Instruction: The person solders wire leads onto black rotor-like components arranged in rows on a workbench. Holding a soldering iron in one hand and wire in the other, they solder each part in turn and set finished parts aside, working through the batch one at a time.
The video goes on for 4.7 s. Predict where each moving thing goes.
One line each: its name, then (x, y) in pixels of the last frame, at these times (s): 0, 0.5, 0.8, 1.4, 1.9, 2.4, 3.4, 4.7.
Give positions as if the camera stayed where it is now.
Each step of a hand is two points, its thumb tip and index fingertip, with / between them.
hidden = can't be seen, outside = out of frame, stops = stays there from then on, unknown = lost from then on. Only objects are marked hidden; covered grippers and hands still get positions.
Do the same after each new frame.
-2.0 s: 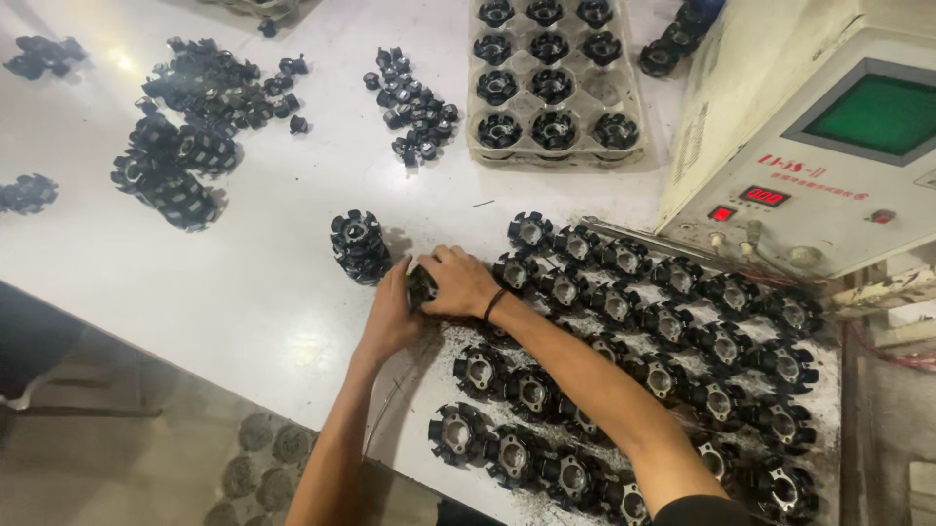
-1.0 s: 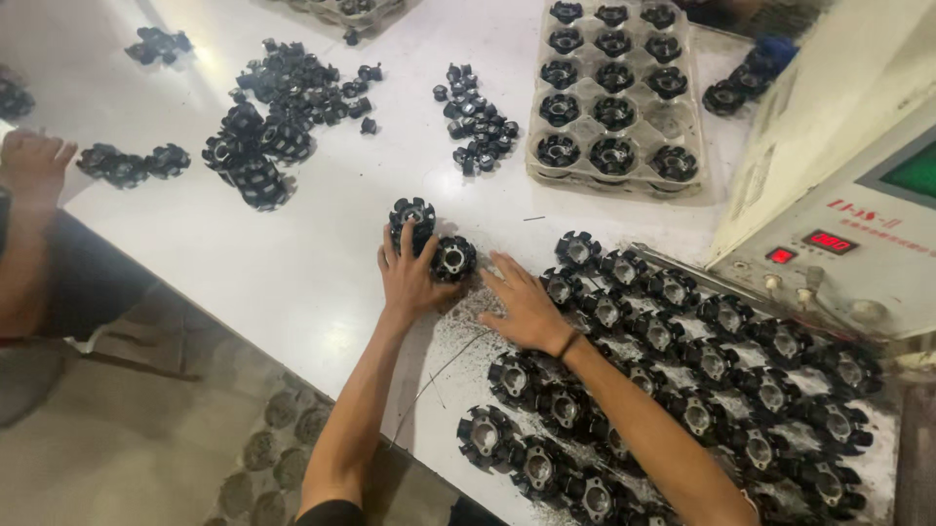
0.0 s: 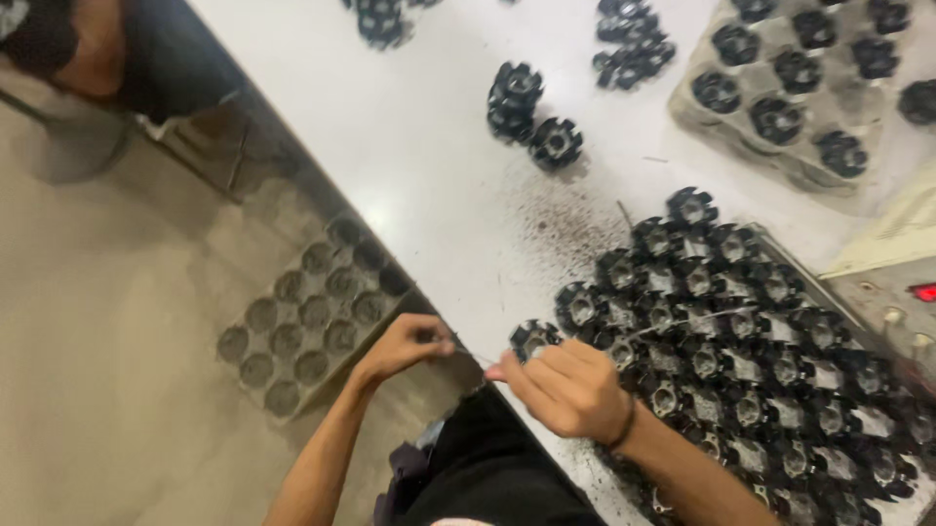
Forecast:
length of thin silver solder wire: (614, 342) (523, 480) (586, 465) (455, 407) (571, 471) outside outside hidden
left hand: (451, 351)/(444, 350) (488, 351)/(479, 358) (412, 235)/(426, 241) (215, 311)/(230, 329) (497, 435)/(503, 424) outside outside outside
right hand: (498, 374)/(508, 357) outside outside/(652, 505) (746, 504)/(751, 481) outside outside outside outside

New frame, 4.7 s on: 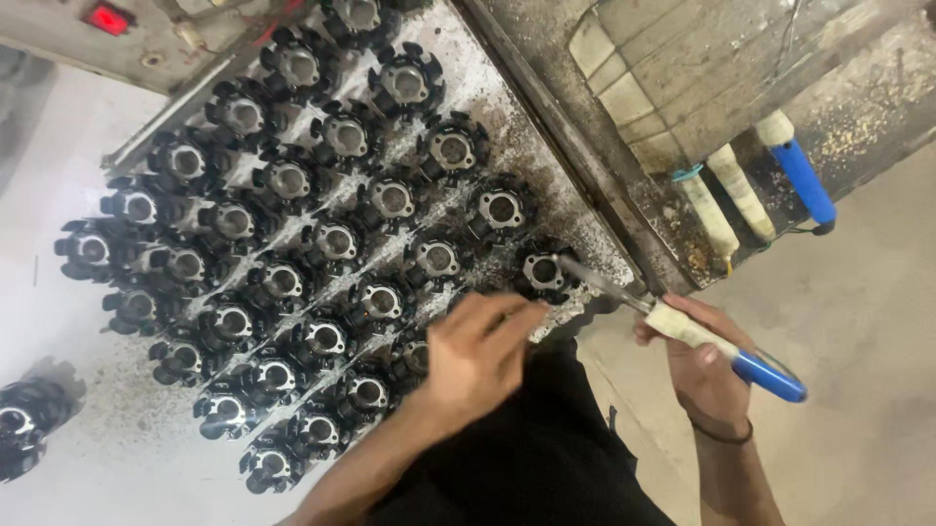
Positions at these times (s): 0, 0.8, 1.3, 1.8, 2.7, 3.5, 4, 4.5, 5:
length of thin silver solder wire: hidden hidden hidden (500, 233) (507, 234) hidden hidden hidden (324, 381)
soldering iron with blue and cream handle: (702, 340) (662, 353) (704, 297) (635, 253) (623, 253) (571, 214) (547, 186) (480, 181) (528, 154)
left hand: (519, 319)/(543, 305) (532, 307)/(537, 291) (469, 317)/(482, 292) (483, 253)/(487, 234) (494, 252)/(496, 234) (399, 192)/(402, 170) (442, 201)/(449, 183) (456, 203)/(457, 185) (356, 145)/(351, 129)
right hand: (709, 351)/(673, 303) (640, 350)/(643, 316) (694, 291)/(683, 274) (643, 261)/(636, 248) (633, 256)/(632, 240) (597, 202)/(607, 191) (568, 181)/(577, 165) (509, 171)/(517, 146) (554, 133)/(551, 116)

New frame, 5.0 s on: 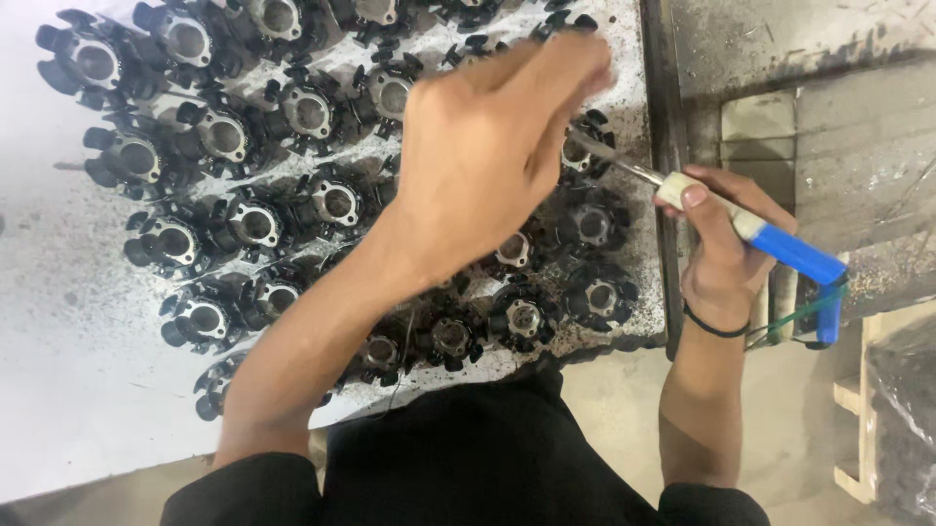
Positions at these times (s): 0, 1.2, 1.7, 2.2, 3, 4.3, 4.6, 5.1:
length of thin silver solder wire: (408, 343) (423, 302) (415, 259) (418, 255) (403, 256) (393, 255) stops
soldering iron with blue and cream handle: (727, 213) (745, 86) (706, 39) outside outside outside outside outside
left hand: (546, 119)/(560, 103) (528, 86)/(547, 60) outside outside outside (449, 12)/outside outside outside
right hand: (700, 187)/(693, 168) (687, 67)/(695, 49) (680, 11)/outside outside outside outside outside outside

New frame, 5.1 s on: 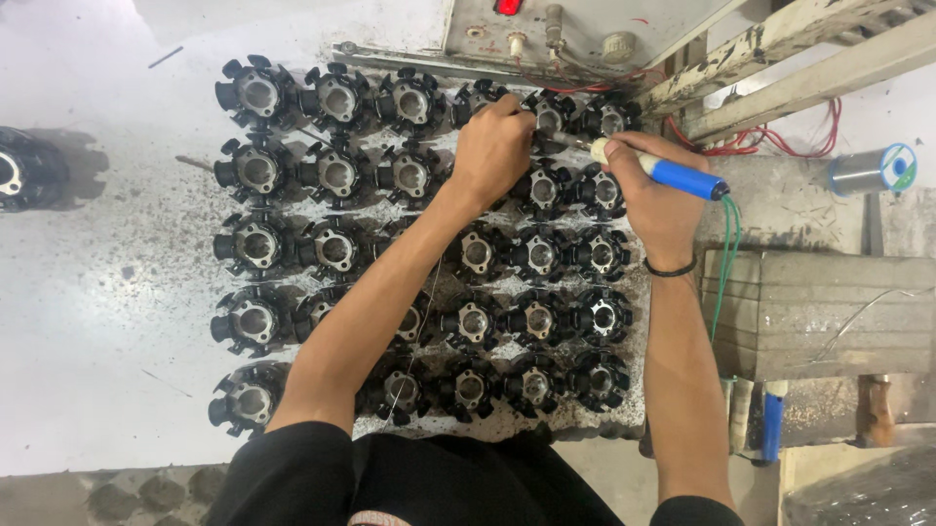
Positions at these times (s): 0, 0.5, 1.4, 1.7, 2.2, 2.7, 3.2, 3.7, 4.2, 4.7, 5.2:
length of thin silver solder wire: (429, 307) (429, 307) (416, 339) (419, 345) (418, 370) (418, 398) hidden hidden hidden hidden hidden
soldering iron with blue and cream handle: (639, 162) (640, 161) (638, 272) (638, 256) (669, 287) (633, 353) (620, 346) (632, 443) (620, 441) (636, 471) (622, 514)
left hand: (524, 132)/(526, 133) (523, 136)/(528, 131) (503, 208)/(513, 199) (510, 217)/(520, 206) (493, 207)/(503, 198) (503, 283)/(516, 271) (516, 282)/(528, 266) (496, 354)/(513, 333) (506, 366)/(518, 343) (491, 383)/(504, 363) (496, 417)/(508, 403)
right hand: (612, 144)/(614, 137) (613, 145)/(614, 138) (626, 256)/(626, 239) (616, 236)/(616, 223) (655, 274)/(648, 255) (620, 337)/(621, 318) (598, 327)/(612, 308) (619, 432)/(621, 406) (592, 417)/(604, 393) (626, 451)/(624, 430) (608, 497)/(609, 471)

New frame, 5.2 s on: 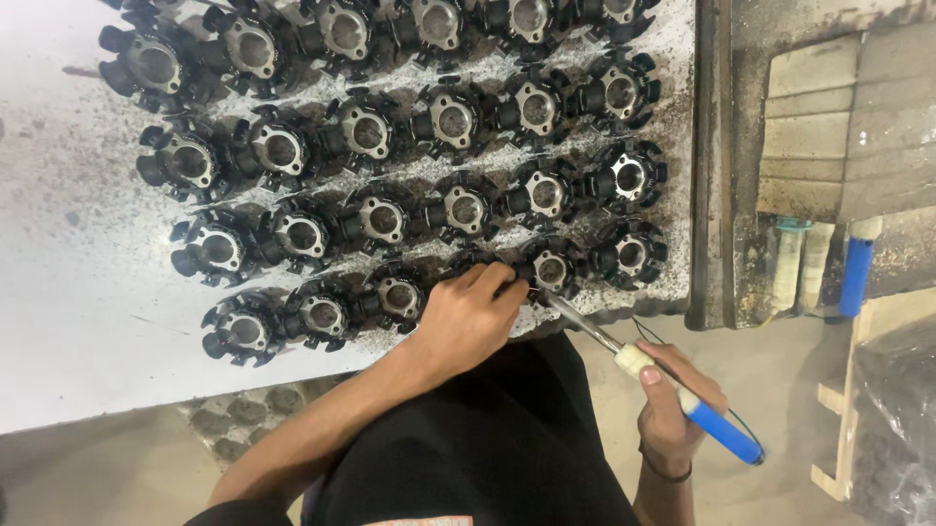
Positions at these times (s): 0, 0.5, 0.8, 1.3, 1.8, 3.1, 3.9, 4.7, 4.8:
length of thin silver solder wire: hidden hidden hidden hidden (353, 359) hidden (462, 171) (463, 120) (463, 111)
soldering iron with blue and cream handle: (664, 384) (643, 393) (687, 360) (599, 402) (563, 418) (554, 332) (599, 227) (612, 179) (613, 151)
left hand: (512, 305)/(522, 288) (527, 303)/(536, 287) (446, 304)/(459, 285) (436, 325)/(452, 302) (453, 333)/(467, 305) (452, 261)/(460, 233) (428, 179)/(438, 154) (404, 124)/(402, 83) (396, 19)/outside
right hand: (647, 369)/(647, 342) (616, 371)/(631, 345) (670, 356)/(660, 330) (577, 391)/(582, 357) (540, 397)/(548, 369) (529, 318)/(541, 283) (575, 221)/(585, 195) (586, 162)/(593, 135) (589, 144)/(601, 112)

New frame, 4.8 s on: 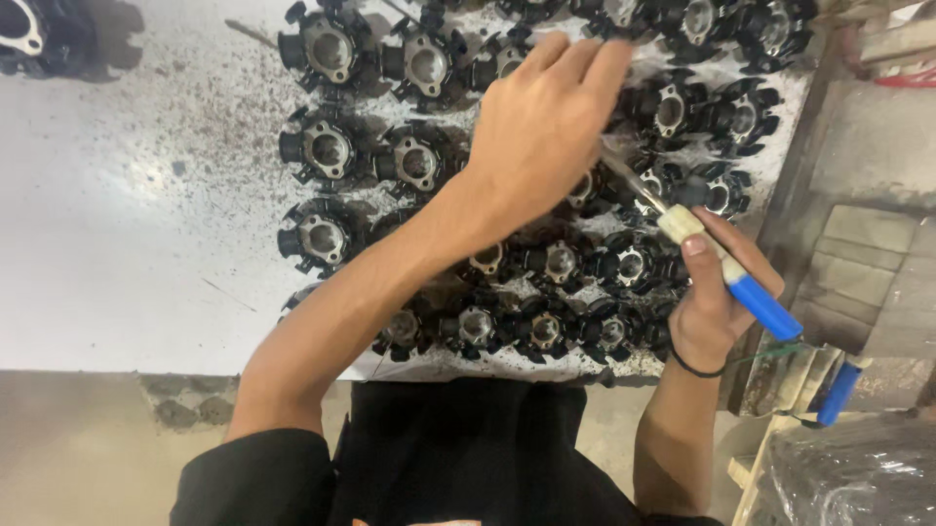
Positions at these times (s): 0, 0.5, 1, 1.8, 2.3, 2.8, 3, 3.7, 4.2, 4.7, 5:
length of thin silver solder wire: (576, 170) (583, 141) (584, 139) (412, 283) (412, 305) (394, 262) (398, 268) (394, 303) (373, 347) (380, 349) (382, 352)
soldering iron with blue and cream handle: (711, 253) (713, 210) (738, 159) (747, 95) (781, 13) (689, 54) (681, 48) outside (653, 150) (645, 141) (650, 142)
left hand: (593, 98)/(612, 62) (552, 127)/(564, 115) (555, 119)/(579, 92) (567, 26)/(583, 10) (585, 19)/(596, 8) (478, 6)/outside (481, 6)/outside outside (466, 93)/(483, 75) (477, 95)/(484, 82) (482, 97)/(488, 84)
right hand: (693, 241)/(708, 216) (688, 196)/(701, 167) (707, 154)/(720, 128) (719, 90)/(731, 61) (741, 7)/outside (664, 51)/(673, 21) (651, 43)/(658, 14) outside (628, 144)/(639, 112) (614, 136)/(632, 99) (617, 133)/(633, 96)

